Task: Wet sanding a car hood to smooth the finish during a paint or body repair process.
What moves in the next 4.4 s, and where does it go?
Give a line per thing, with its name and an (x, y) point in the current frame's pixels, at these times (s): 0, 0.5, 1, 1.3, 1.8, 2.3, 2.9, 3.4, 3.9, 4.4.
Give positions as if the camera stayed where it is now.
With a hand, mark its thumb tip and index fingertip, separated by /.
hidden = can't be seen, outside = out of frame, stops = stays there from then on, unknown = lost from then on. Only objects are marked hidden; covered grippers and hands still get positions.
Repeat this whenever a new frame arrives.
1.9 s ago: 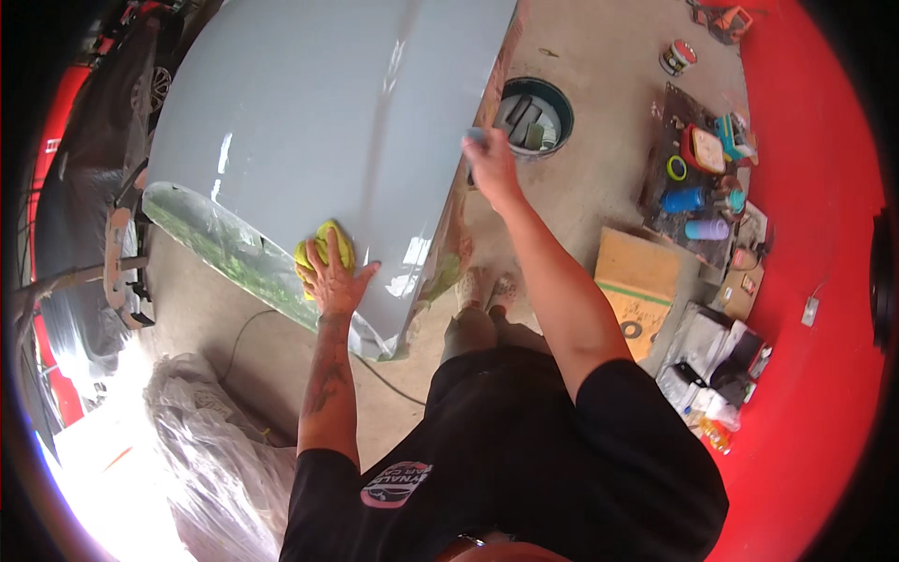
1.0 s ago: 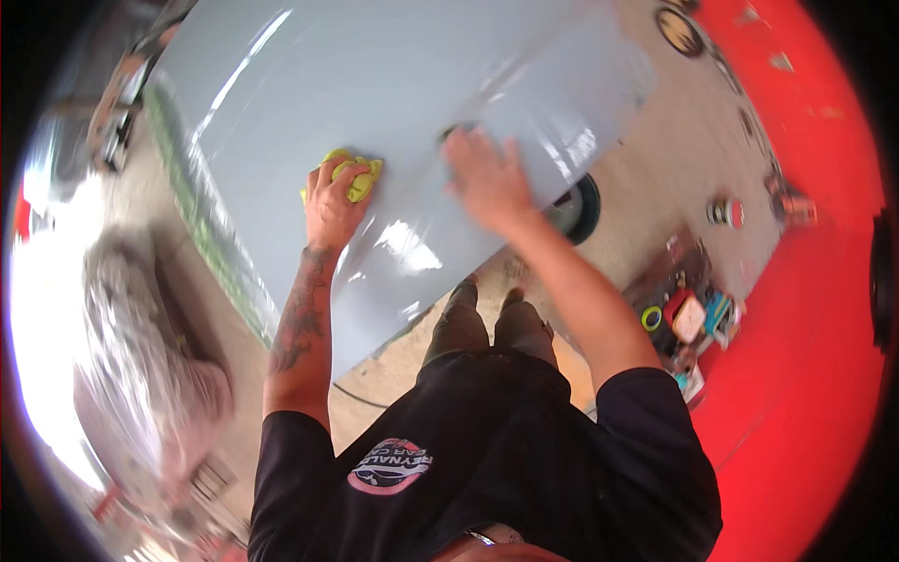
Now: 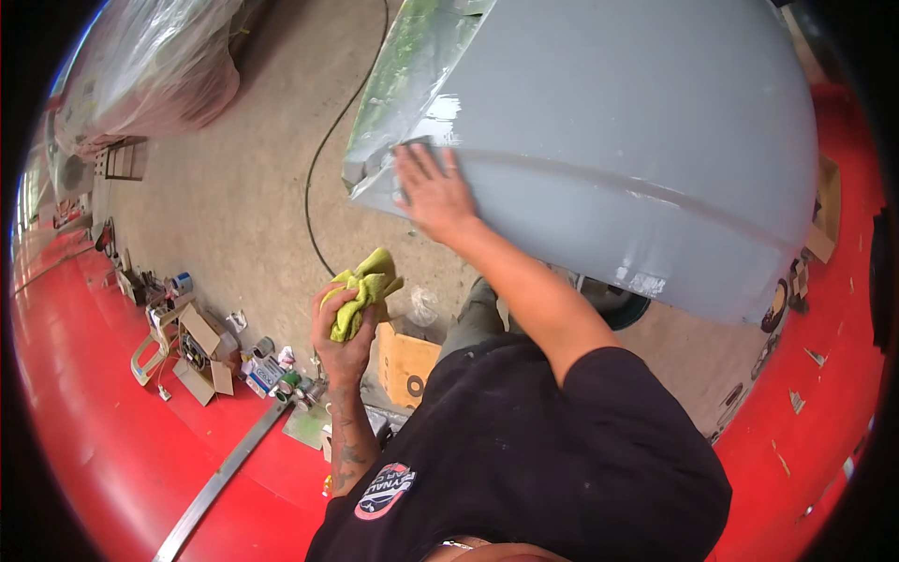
yellow cloth: (361, 291) (379, 248) (594, 189) (674, 227) (587, 152) (515, 139) (587, 185) (457, 178) (438, 192) (444, 184)
dark gray sandpaper sheet: (413, 155) (649, 172) (700, 251) (552, 222) (576, 193) (685, 225) (743, 192) (727, 144) (654, 83) (619, 139)
left hand: (369, 309)/(353, 291) (382, 261)/(369, 238) (600, 196)/(593, 177) (663, 227)/(672, 204) (549, 186)/(591, 131) (507, 178)/(515, 112) (564, 217)/(591, 171) (458, 214)/(437, 169) (434, 213)/(420, 175) (452, 215)/(423, 149)
right hand: (408, 196)/(408, 155) (604, 181)/(640, 161) (649, 228)/(683, 224) (531, 237)/(560, 210) (546, 204)/(584, 184) (657, 210)/(693, 215) (721, 167)/(742, 173) (678, 124)/(705, 113) (612, 91)/(637, 67) (577, 164)/(605, 123)

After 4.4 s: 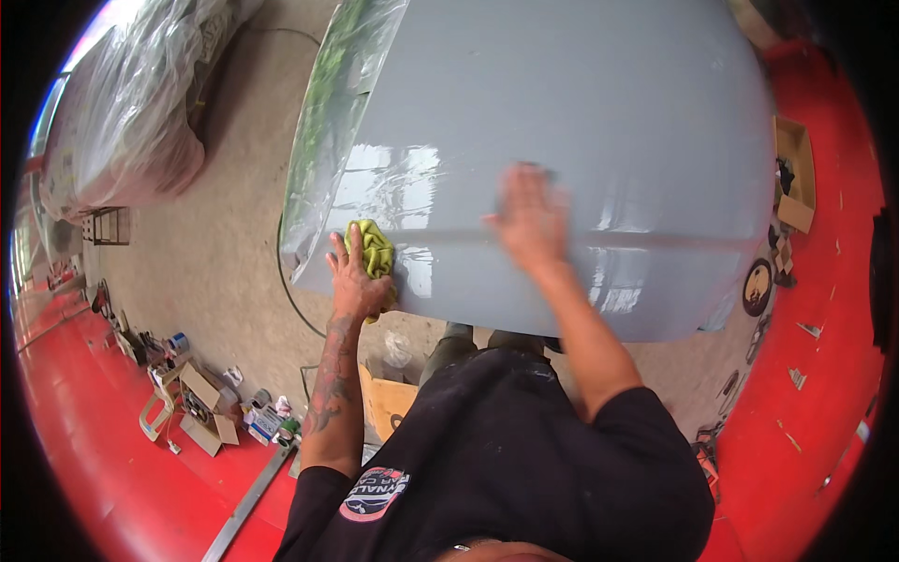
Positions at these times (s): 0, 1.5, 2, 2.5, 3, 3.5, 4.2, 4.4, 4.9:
yellow cloth: (372, 253) (385, 247) (384, 244) (382, 248) (369, 252) (366, 248) (427, 210) (429, 211) (365, 241)
dark gray sandpaper sheet: (530, 183) (493, 76) (471, 22) (556, 36) (481, 114) (417, 193) (529, 164) (529, 164) (623, 159)
left hand: (383, 280)/(350, 225) (398, 280)/(362, 226) (396, 279)/(363, 224) (394, 282)/(359, 228) (384, 284)/(350, 228) (377, 279)/(343, 225) (430, 238)/(428, 174) (432, 241)/(429, 175) (364, 273)/(347, 224)
right hand: (490, 216)/(514, 170) (456, 100)/(479, 65) (432, 54)/(448, 22) (507, 55)/(528, 28) (449, 149)/(464, 105) (402, 229)/(405, 178) (578, 155)/(586, 123) (544, 165)/(573, 128) (566, 173)/(607, 142)

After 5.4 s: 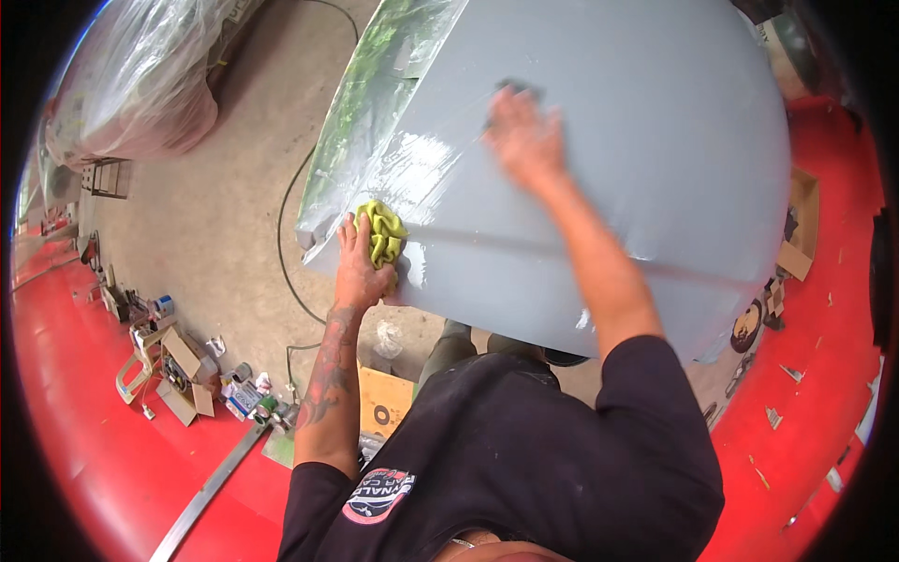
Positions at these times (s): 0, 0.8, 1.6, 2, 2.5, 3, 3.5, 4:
yellow cloth: (379, 233) (403, 217) (417, 201) (409, 195) (508, 184) (551, 201) (429, 205) (391, 205)
dark gray sandpaper sheet: (514, 104) (486, 40) (496, 97) (713, 131) (732, 207) (653, 227) (623, 164) (694, 274)
left hand: (384, 264)/(363, 214) (406, 253)/(391, 191) (414, 237)/(405, 173) (412, 224)/(403, 164) (500, 214)/(514, 156) (536, 225)/(552, 175) (420, 232)/(420, 181) (375, 222)/(381, 187)
right hand: (487, 137)/(497, 100) (456, 77)/(470, 41) (459, 136)/(476, 96) (675, 121)/(697, 115) (702, 201)/(721, 193) (622, 240)/(648, 216) (582, 172)/(617, 155) (685, 268)/(689, 267)

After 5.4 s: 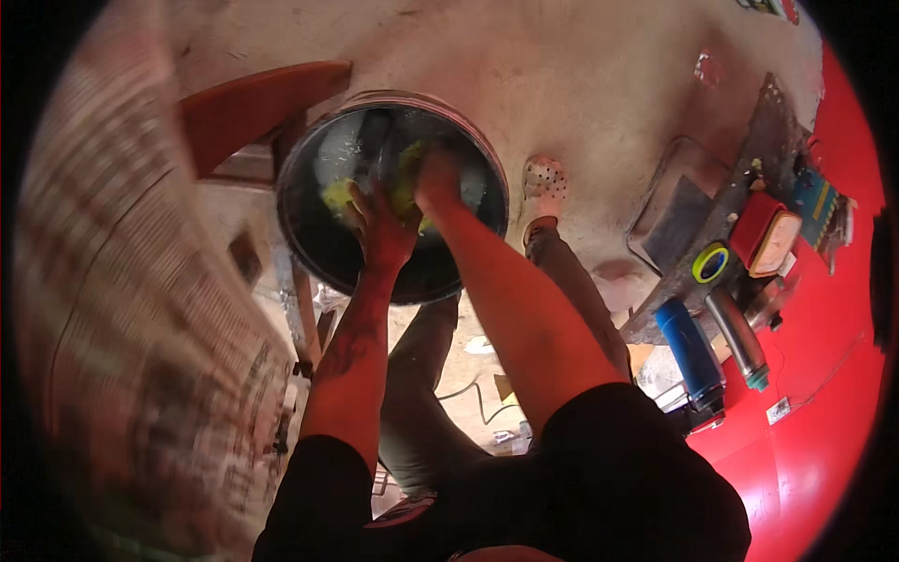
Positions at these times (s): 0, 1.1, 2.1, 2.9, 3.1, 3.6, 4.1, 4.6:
yellow cloth: (377, 191) (375, 288) (433, 393) (389, 395) (373, 395) (234, 536) hidden hidden
left hand: (423, 208)/(379, 174) (388, 330)/(340, 291) (433, 412)/(399, 383) (394, 378)/(363, 328) (426, 431)/(368, 370) (335, 531)/(253, 476) unknown
right hand: (420, 166)/(427, 151) (434, 292)/(413, 223) (415, 426)/(404, 396) (402, 383)/(363, 332) (416, 394)/(348, 386) (310, 544)/(180, 558) unknown

